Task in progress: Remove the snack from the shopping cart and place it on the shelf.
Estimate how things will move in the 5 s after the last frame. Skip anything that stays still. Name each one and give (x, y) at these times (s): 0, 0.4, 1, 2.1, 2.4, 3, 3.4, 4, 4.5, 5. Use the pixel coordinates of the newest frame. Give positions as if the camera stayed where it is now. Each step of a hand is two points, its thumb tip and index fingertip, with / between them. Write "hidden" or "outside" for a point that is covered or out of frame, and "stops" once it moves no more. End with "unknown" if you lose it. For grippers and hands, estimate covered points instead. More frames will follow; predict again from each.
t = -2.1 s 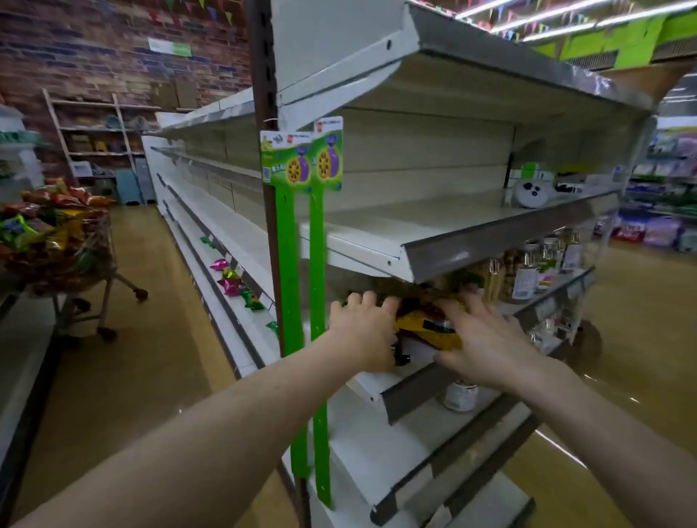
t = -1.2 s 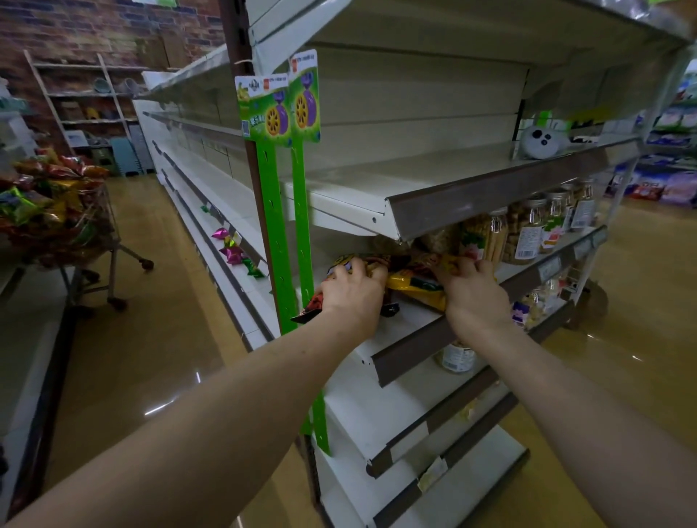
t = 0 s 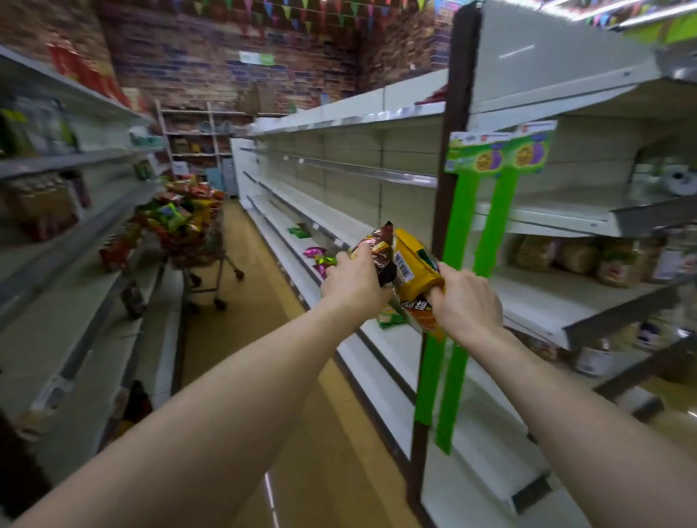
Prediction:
yellow potato stick bag: (417, 279) (324, 239) (277, 198) (251, 168) (254, 161) (250, 151) (251, 149) (270, 142) (284, 143) (293, 147)
black potato stick bag: (378, 256) (284, 234) (249, 197) (236, 171) (241, 165) (240, 152) (242, 151) (266, 145) (281, 141) (294, 145)
left hand: (391, 286)/(366, 249) (301, 240)/(276, 216) (262, 198)/(238, 183) (242, 169)/(232, 164) (246, 164)/(236, 158) (243, 152)/(238, 146) (245, 152)/(240, 146) (269, 146)/(266, 140) (285, 147)/(286, 138) (298, 152)/(301, 145)
right hand: (438, 278)/(436, 269) (336, 234)/(338, 231) (282, 194)/(286, 194) (254, 165)/(256, 167) (257, 159)/(258, 160) (253, 150)/(254, 152) (254, 149)/(255, 147) (276, 142)/(276, 137) (290, 145)/(291, 139) (299, 147)/(300, 144)

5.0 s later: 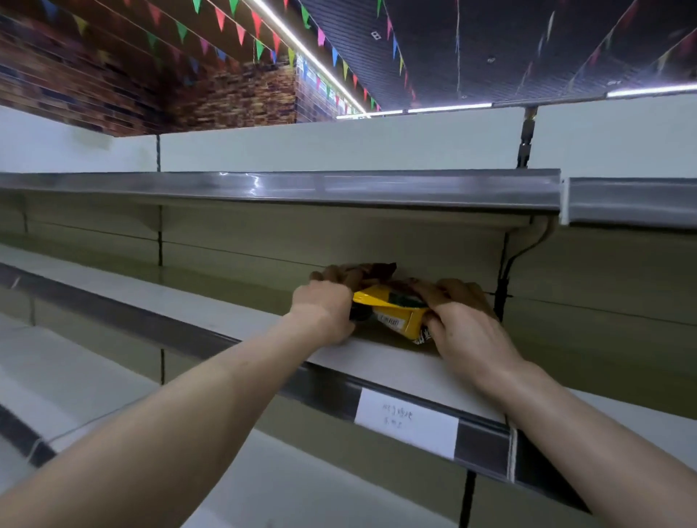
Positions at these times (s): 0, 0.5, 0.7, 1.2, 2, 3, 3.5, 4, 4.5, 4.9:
yellow potato stick bag: (394, 310) (383, 290) (395, 281) (411, 284) (425, 290) (425, 284) (424, 276) (424, 276) hidden hidden
black potato stick bag: (359, 285) (325, 297) (316, 288) (316, 288) (316, 288) (316, 288) (305, 291) (328, 280) (420, 289) (437, 298)
left hand: (355, 316)/(354, 276) (375, 254)/(384, 259) (427, 258)/(430, 278) (427, 263)/(427, 264) (437, 269)/(415, 262) (424, 273)/(418, 239) (326, 281)/(319, 295) (337, 261)/(347, 275) (430, 240)/(415, 256) (433, 258)/(415, 265)
right hand: (430, 308)/(410, 281) (435, 325)/(421, 281) (426, 313)/(406, 304) (431, 290)/(432, 306) (448, 302)/(454, 320) (437, 298)/(442, 263) (337, 303)/(351, 318) (342, 294)/(347, 313) (421, 301)/(435, 299) (435, 311)/(453, 310)

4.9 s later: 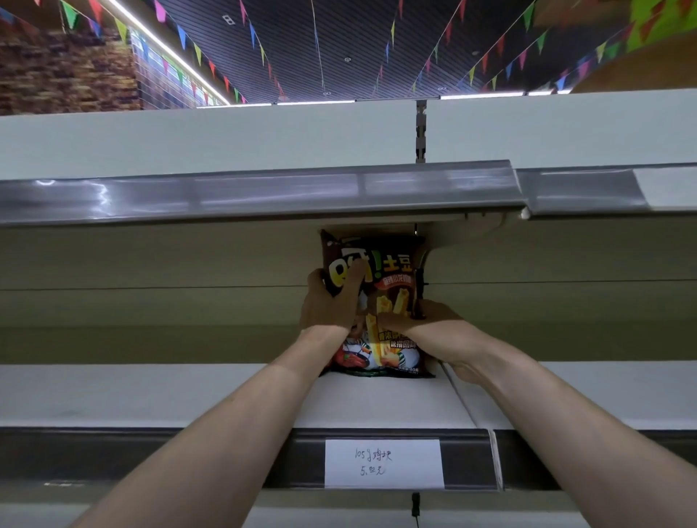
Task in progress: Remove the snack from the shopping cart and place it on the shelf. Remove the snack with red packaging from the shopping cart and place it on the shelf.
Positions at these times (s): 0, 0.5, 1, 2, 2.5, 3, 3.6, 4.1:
black potato stick bag: (376, 305) (372, 304) (369, 314) (633, 406) stops
left hand: (360, 261)/(338, 270) (356, 258)/(332, 277) (354, 256)/(337, 236) unknown
right hand: (374, 318)/(386, 310) (375, 307)/(404, 321) (373, 295)/(370, 278) unknown

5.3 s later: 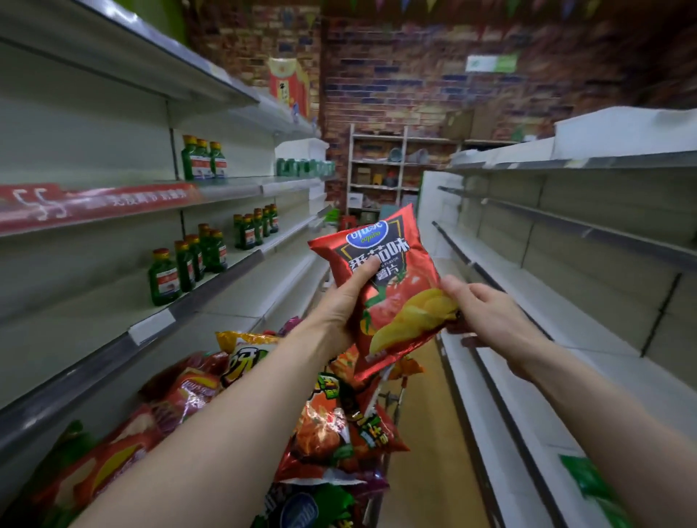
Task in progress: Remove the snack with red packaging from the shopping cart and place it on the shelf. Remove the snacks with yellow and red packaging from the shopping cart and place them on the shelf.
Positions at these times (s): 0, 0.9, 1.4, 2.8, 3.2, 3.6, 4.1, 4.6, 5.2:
red tomato chip bag: (387, 288) outside outside outside outside outside outside hidden hidden
left hand: (388, 263)/(386, 270) outside outside outside outside outside outside (619, 349)/(602, 341) outside
right hand: (441, 277)/(439, 302) outside outside unknown

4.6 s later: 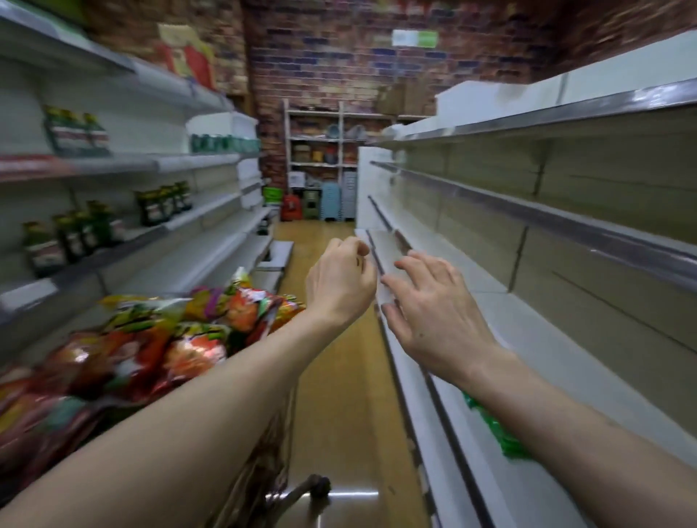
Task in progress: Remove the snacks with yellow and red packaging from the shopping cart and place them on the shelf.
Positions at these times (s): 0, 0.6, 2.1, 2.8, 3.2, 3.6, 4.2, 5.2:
yellow potato stick bag: hidden outside (1, 527) outside outside outside outside outside
left hand: (369, 253)/(367, 251) (56, 427)/(64, 406) (56, 525)/(79, 482) outside outside outside outside outside/(10, 389)
right hand: (389, 305)/(393, 291) (94, 486)/(116, 431) (113, 386)/(113, 390) (103, 425)/(124, 430) (70, 440)/(106, 430) (24, 455)/(31, 474) (62, 443)/(60, 458) (78, 422)/(72, 413)

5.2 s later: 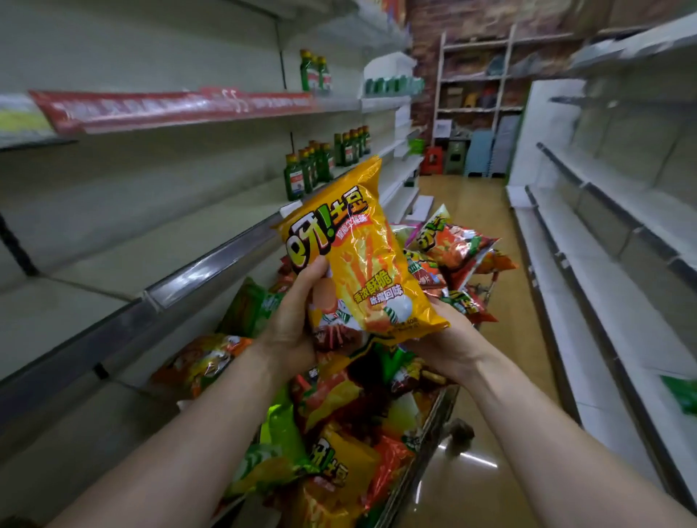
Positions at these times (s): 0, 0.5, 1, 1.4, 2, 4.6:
yellow potato stick bag: (354, 267) (450, 274) outside outside hidden hidden
dark red Lay's chip bag: (423, 296) hidden outside hidden hidden hidden
left hand: (343, 262)/(367, 266) (425, 245)/(466, 276) outside unknown
right hand: (391, 304)/(380, 298) (552, 220)/(514, 249) outside unknown

